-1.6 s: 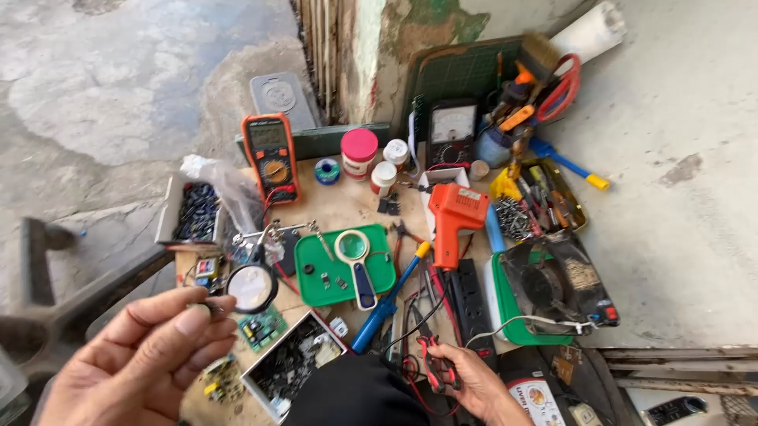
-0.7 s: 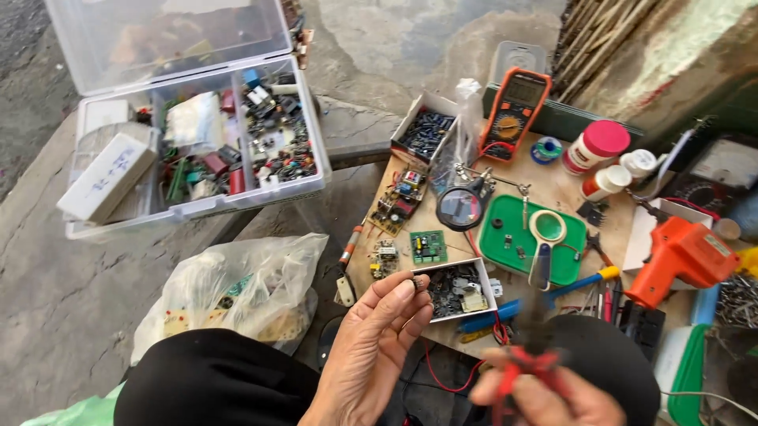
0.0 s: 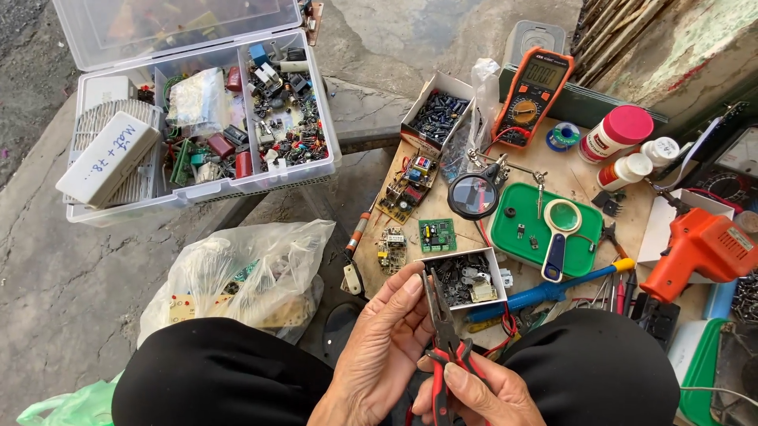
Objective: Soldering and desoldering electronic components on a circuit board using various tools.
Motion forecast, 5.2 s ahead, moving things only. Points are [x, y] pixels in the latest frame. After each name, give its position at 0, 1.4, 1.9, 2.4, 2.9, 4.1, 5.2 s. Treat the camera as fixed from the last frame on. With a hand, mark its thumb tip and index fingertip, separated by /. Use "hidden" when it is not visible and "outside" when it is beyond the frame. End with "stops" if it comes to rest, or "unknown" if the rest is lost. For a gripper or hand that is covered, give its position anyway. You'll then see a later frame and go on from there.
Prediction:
red-handled needle-nose pliers: [448, 348] [445, 360] [444, 369] [457, 367] stops
small black pinned chip: [423, 272] [425, 283] [420, 294] [420, 284] [396, 296] stops
left hand: [411, 286]/[422, 268] [416, 296]/[424, 273] [414, 305]/[428, 293] [402, 292]/[417, 287] [384, 290]/[393, 281] [382, 293]/[395, 286] [384, 294]/[397, 290]
right hand: [455, 371]/[424, 364] [449, 380]/[415, 381] [447, 391]/[421, 390] [462, 393]/[430, 376] [458, 391]/[439, 367] [458, 392]/[437, 383] [460, 391]/[445, 395]

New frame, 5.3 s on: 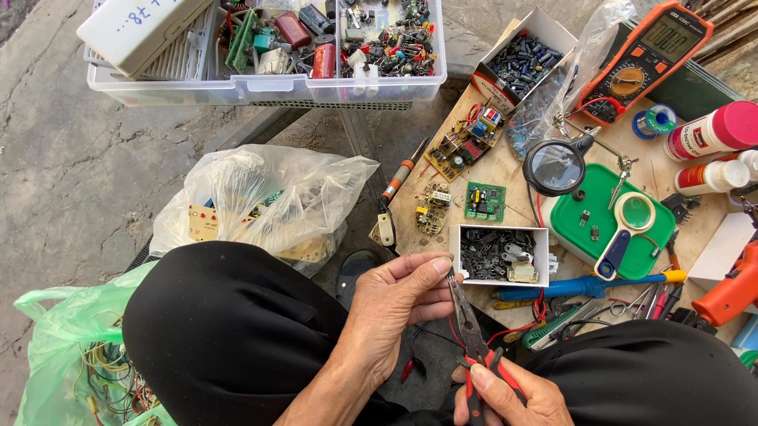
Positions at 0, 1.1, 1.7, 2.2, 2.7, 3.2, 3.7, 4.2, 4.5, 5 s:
red-handled needle-nose pliers: [477, 351] [479, 357] [480, 357] [476, 357] [481, 357] [692, 384] hidden hidden hidden hidden
small black pinned chip: [450, 271] [452, 276] [446, 273] [447, 273] [448, 270] [434, 269] [514, 260] [524, 181] [508, 249] [530, 342]
left hand: [439, 264]/[450, 262] [447, 271]/[455, 267] [438, 264]/[445, 262] [438, 263]/[441, 260] [436, 261]/[440, 259] [421, 260]/[426, 257] [496, 251]/[505, 241] [507, 172]/[522, 156] [503, 270]/[520, 220] [524, 361]/[511, 288]
right hand: [481, 377]/[460, 376] [484, 384]/[463, 383] [486, 382]/[462, 379] [481, 382]/[458, 381] [486, 382]/[462, 380] [694, 388]/[663, 393] unknown

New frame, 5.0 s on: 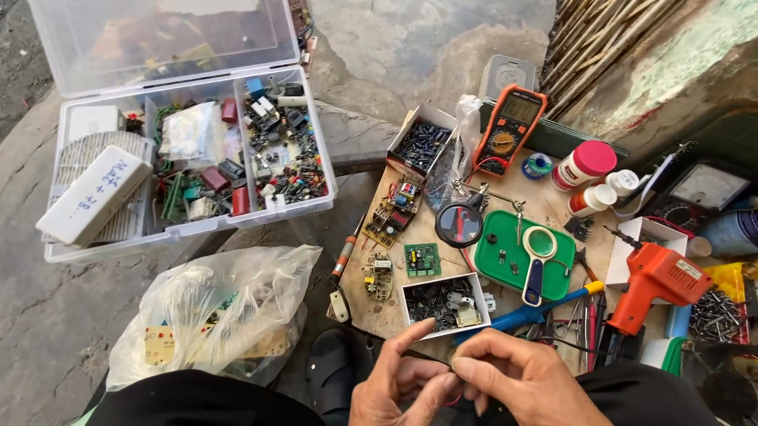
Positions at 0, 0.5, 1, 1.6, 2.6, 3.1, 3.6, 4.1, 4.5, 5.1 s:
small black pinned chip: [454, 369] [569, 254] [573, 259] [563, 265] [502, 337] [474, 341] [474, 345] [471, 361] [469, 363] [469, 368]
beige circuit board with green underside: [379, 277] [379, 277] [369, 277] [364, 272] [478, 366] [455, 366] [454, 368] [457, 373] stops
left hand: [449, 387]/[427, 327] [355, 270]/[349, 255] [365, 288]/[358, 265] [356, 264]/[352, 254] [475, 353]/[459, 328] [440, 360]/[445, 335] [441, 360]/[447, 337] [443, 357]/[454, 347] [445, 355]/[459, 353] [448, 354]/[461, 356]
right hand: [467, 371]/[456, 368] [590, 258]/[578, 252] [591, 264]/[583, 256] [582, 269]/[568, 262] [516, 340]/[506, 334] [486, 344]/[478, 337] [486, 348]/[476, 342] [480, 370]/[475, 365] [477, 373]/[475, 368] [478, 376]/[473, 367]

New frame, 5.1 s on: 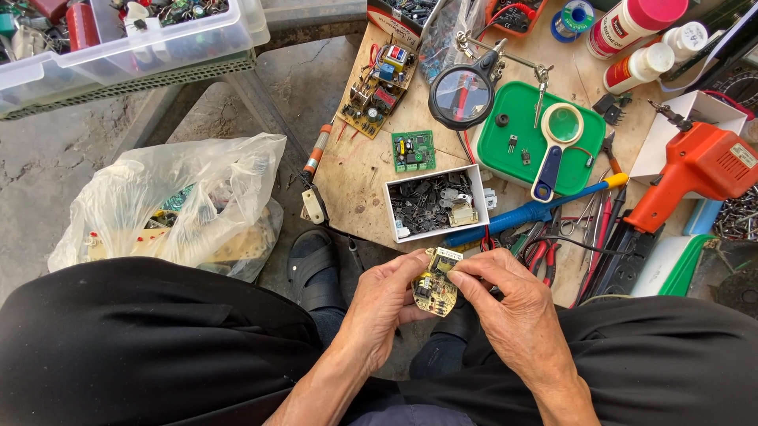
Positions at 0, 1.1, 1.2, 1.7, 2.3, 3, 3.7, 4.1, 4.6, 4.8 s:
beige circuit board with green underside: [437, 283] [437, 281] [437, 280] [437, 281] [438, 278] [439, 282] [438, 283] [438, 279] [438, 270] [428, 257]
left hand: [423, 258]/[441, 260] [422, 256]/[440, 259] [421, 257]/[438, 259] [422, 255]/[439, 258] [421, 257]/[437, 263] [424, 257]/[441, 262] [425, 257]/[440, 256] [437, 272]/[438, 250] [430, 262]/[438, 241] [425, 253]/[427, 226]
right hand: [457, 283]/[453, 273] [462, 284]/[457, 271] [462, 283]/[457, 270] [460, 284]/[456, 271] [462, 282]/[457, 267] [460, 279]/[460, 276] [458, 281]/[456, 276] [458, 281]/[457, 273] [477, 272]/[468, 262] [458, 276]/[447, 267]

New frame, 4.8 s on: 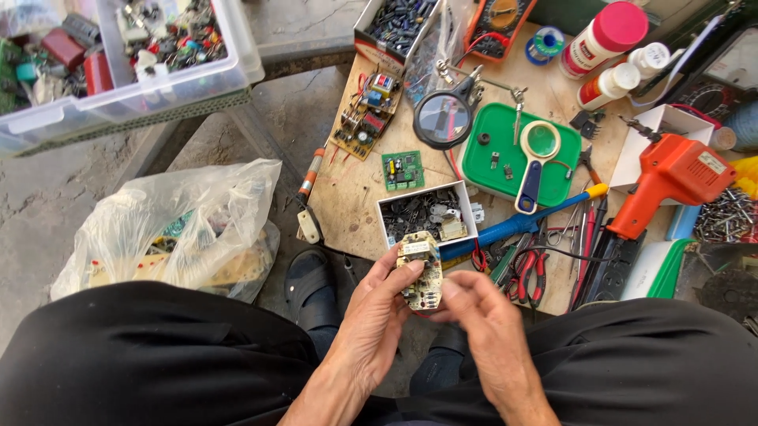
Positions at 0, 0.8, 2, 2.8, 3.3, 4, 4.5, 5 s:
beige circuit board with green underside: [419, 272] [422, 263] [431, 276] [446, 296] [451, 306] [442, 316] stops
left hand: [415, 268]/[417, 242] [416, 264]/[409, 233] [433, 286]/[397, 232] [422, 306]/[432, 275] [418, 321]/[426, 283] [414, 329]/[410, 305] [407, 330]/[409, 308] [407, 328]/[412, 303]
right hand: [449, 290]/[439, 281] [429, 284]/[419, 271] [443, 284]/[431, 277] [464, 273]/[445, 288] [444, 354]/[450, 270] [437, 365]/[437, 282] [435, 368]/[425, 286] [437, 368]/[432, 286]

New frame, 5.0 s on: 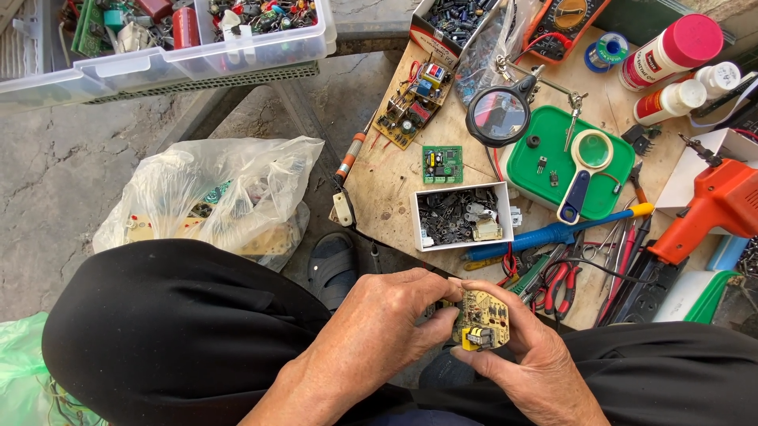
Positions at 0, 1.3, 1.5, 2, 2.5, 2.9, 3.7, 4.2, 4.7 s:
beige circuit board with green underside: [477, 319] [475, 317] [468, 306] [471, 297] [466, 299] [464, 299] [469, 300] [470, 295] [470, 293]
left hand: [448, 323]/[455, 299] [447, 319]/[454, 302] [448, 308]/[458, 297] [453, 299]/[465, 281] [455, 308]/[466, 294] [453, 307]/[463, 292] [454, 303]/[464, 289] [455, 299]/[466, 285] [452, 295]/[467, 285]
right hand: [464, 368]/[467, 285] [459, 368]/[469, 286] [449, 352]/[466, 273] [448, 324]/[481, 269] [442, 326]/[479, 269] [444, 326]/[478, 268] [448, 329]/[488, 270] [449, 327]/[489, 285] [448, 322]/[497, 275]

